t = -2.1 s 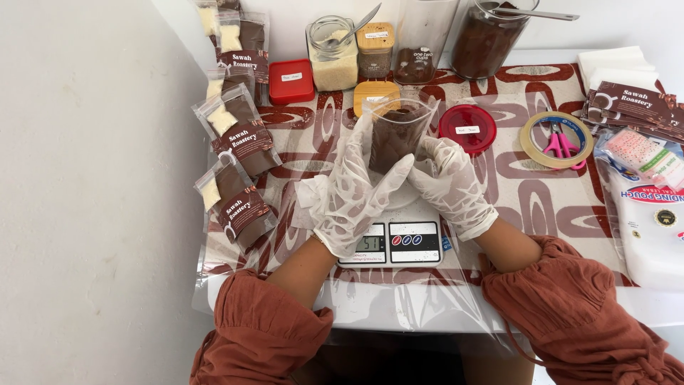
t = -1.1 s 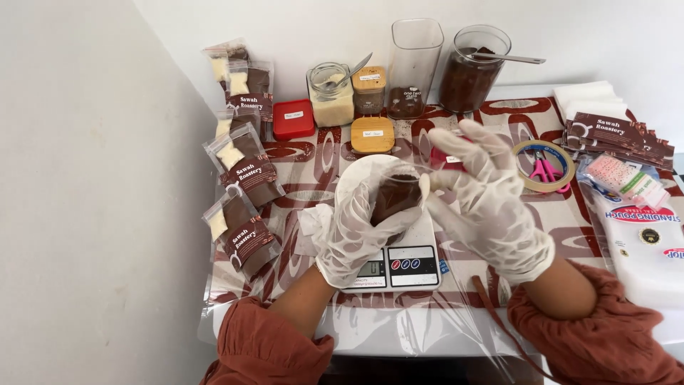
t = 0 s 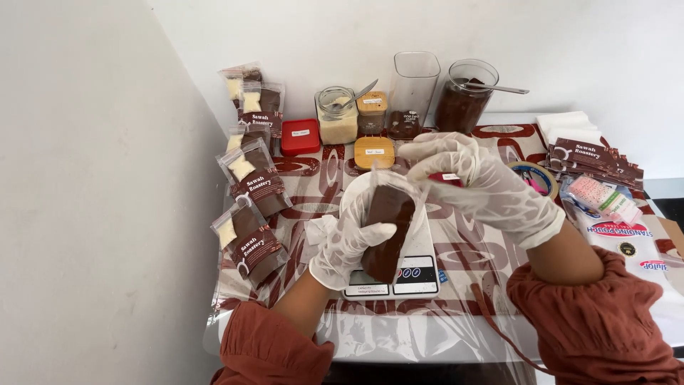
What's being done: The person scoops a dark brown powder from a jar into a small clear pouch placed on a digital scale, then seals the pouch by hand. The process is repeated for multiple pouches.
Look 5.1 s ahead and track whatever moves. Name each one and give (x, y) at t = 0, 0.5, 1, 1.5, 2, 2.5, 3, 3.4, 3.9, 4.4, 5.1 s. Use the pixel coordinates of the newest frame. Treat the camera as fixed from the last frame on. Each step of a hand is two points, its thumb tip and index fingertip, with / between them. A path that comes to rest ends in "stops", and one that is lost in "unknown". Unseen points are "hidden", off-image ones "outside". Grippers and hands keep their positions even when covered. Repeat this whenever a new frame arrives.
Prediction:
clear zip pouch of dark brown powder: (387, 227) (392, 206) (386, 211) (389, 218) (397, 215) (401, 207) (389, 179) (392, 181) (384, 218) (395, 223) (396, 224)
left hand: (396, 225)/(411, 189) (411, 224)/(413, 199) (413, 221)/(413, 203) (414, 228)/(419, 205) (423, 231)/(429, 217) (416, 211)/(403, 173) (388, 191)/(369, 163) (366, 173)/(348, 165) (393, 197)/(388, 183) (403, 202)/(396, 192) (410, 205)/(396, 197)
right hand: (419, 185)/(407, 178) (404, 176)/(389, 160) (406, 177)/(391, 148) (409, 180)/(416, 185) (422, 178)/(415, 144) (403, 189)/(390, 175) (390, 218)/(377, 194) (373, 218)/(376, 192) (396, 214)/(391, 180) (401, 199)/(401, 194) (399, 200)/(402, 193)

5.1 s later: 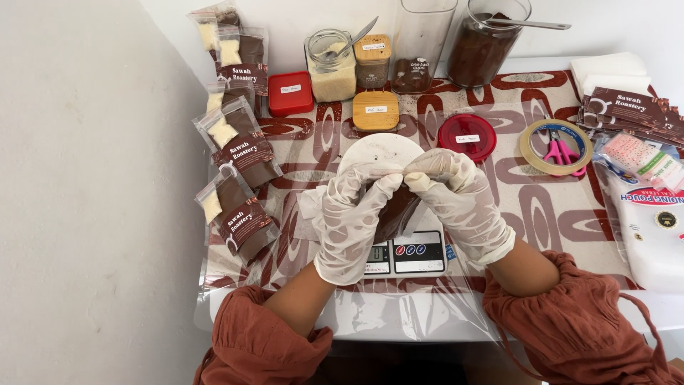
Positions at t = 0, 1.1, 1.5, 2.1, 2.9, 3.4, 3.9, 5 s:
left hand: (414, 183)/(398, 173) (400, 178)/(391, 175) (402, 182)/(390, 171) (407, 195)/(392, 174) (392, 188)/(381, 169) (347, 199)/(336, 179) (350, 208)/(333, 179) (418, 207)/(362, 131)
right hand: (402, 177)/(405, 168) (399, 182)/(406, 171) (411, 182)/(413, 172) (455, 158)/(421, 154) (416, 174)/(416, 165) (417, 176)/(417, 170) stops

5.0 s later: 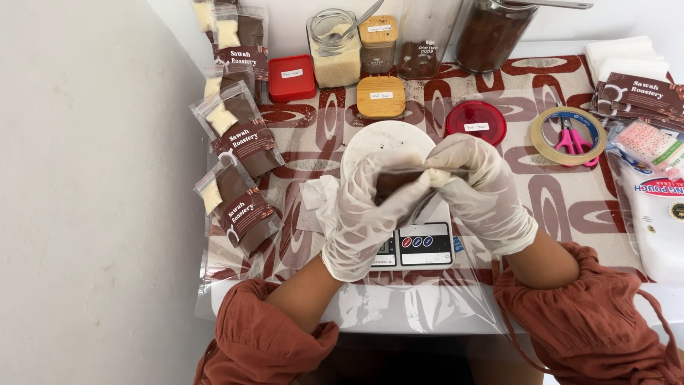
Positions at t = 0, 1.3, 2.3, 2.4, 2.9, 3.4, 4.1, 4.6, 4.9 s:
clear zip pouch of dark brown powder: (407, 191) (414, 210) (419, 204) (414, 199) (404, 195) (406, 201) stops
left hand: (428, 202)/(369, 120) (406, 178)/(394, 171) (417, 179)/(412, 169) (423, 186)/(412, 170) (412, 194)/(410, 176) (414, 196)/(404, 176) (417, 191)/(414, 179) (411, 192)/(411, 187) (415, 194)/(409, 189)
right hand: (423, 174)/(429, 164) (419, 177)/(425, 171) (417, 174)/(423, 163) (424, 174)/(425, 162) (424, 182)/(435, 157) (419, 187)/(425, 180) (427, 192)/(428, 180) (421, 197)/(424, 186) (416, 198)/(427, 189)

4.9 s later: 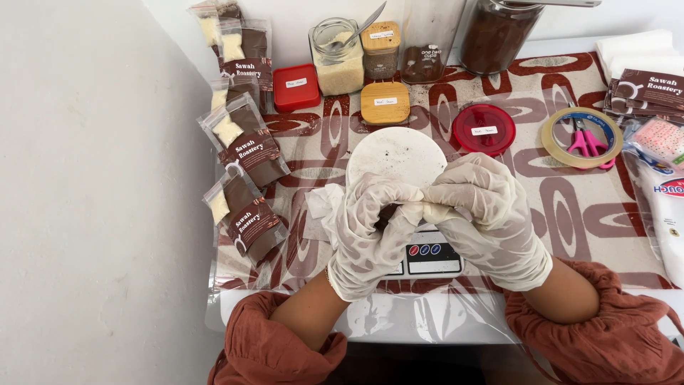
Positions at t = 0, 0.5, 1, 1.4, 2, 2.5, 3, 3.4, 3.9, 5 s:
clear zip pouch of dark brown powder: (410, 213) (410, 211) (418, 212) (418, 214) (402, 200) (412, 206) (425, 188) (425, 186) (430, 196) (420, 206)
left hand: (418, 201)/(412, 197) (436, 205)/(427, 189) (412, 196)/(413, 186) (418, 200)/(414, 191) (384, 173)/(387, 165) (378, 178)/(386, 160) (449, 205)/(411, 146) (430, 210)/(411, 165) (431, 218)/(423, 183) (419, 195)/(413, 175)
right hand: (420, 206)/(431, 196) (433, 192)/(431, 186) (428, 196)/(431, 188) (421, 199)/(428, 194) (424, 183)/(422, 159) (430, 178)/(423, 172) (460, 158)/(457, 160) (483, 164)/(491, 138) (453, 174)/(472, 184) (430, 195)/(431, 179)

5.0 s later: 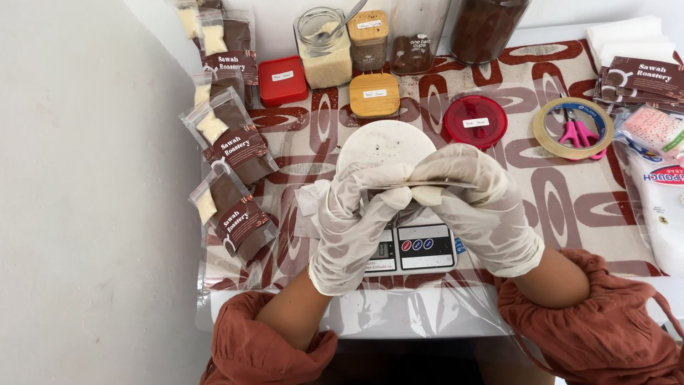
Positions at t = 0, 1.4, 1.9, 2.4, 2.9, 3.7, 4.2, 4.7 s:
clear zip pouch of dark brown powder: (406, 201) (401, 209) (398, 202) (397, 194) (394, 186) (401, 189) (397, 200) (403, 206)
left hand: (405, 190)/(399, 170) (408, 199)/(393, 193) (421, 206)/(392, 171) (394, 191)/(395, 173) (387, 175)/(377, 162) (402, 182)/(384, 166) (401, 196)/(392, 178) (401, 195)/(390, 180)
right hand: (416, 191)/(417, 174) (422, 202)/(434, 201) (421, 200)/(430, 186) (475, 145)/(498, 90) (458, 141)/(452, 137) (506, 183)/(432, 148) (411, 185)/(419, 173) (411, 189)/(416, 176)

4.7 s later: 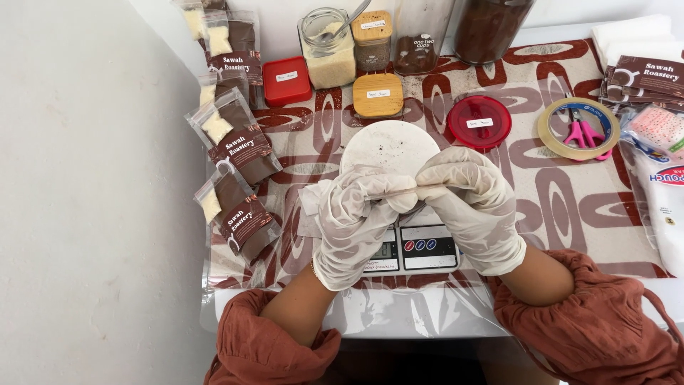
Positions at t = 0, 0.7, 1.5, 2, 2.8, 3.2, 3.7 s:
clear zip pouch of dark brown powder: (406, 206) (410, 208) (416, 210) (417, 214) (421, 225) (419, 223) (413, 215)
left hand: (404, 195)/(393, 180) (408, 197)/(395, 184) (418, 198)/(402, 188) (422, 201)/(406, 194) (420, 200)/(403, 197) (422, 190)/(404, 188) (385, 185)/(391, 180)
right hand: (414, 189)/(419, 176) (410, 193)/(420, 184) (413, 188)/(421, 173) (414, 194)/(421, 178) (414, 208)/(417, 193) (410, 211)/(412, 188) (421, 195)/(424, 183)

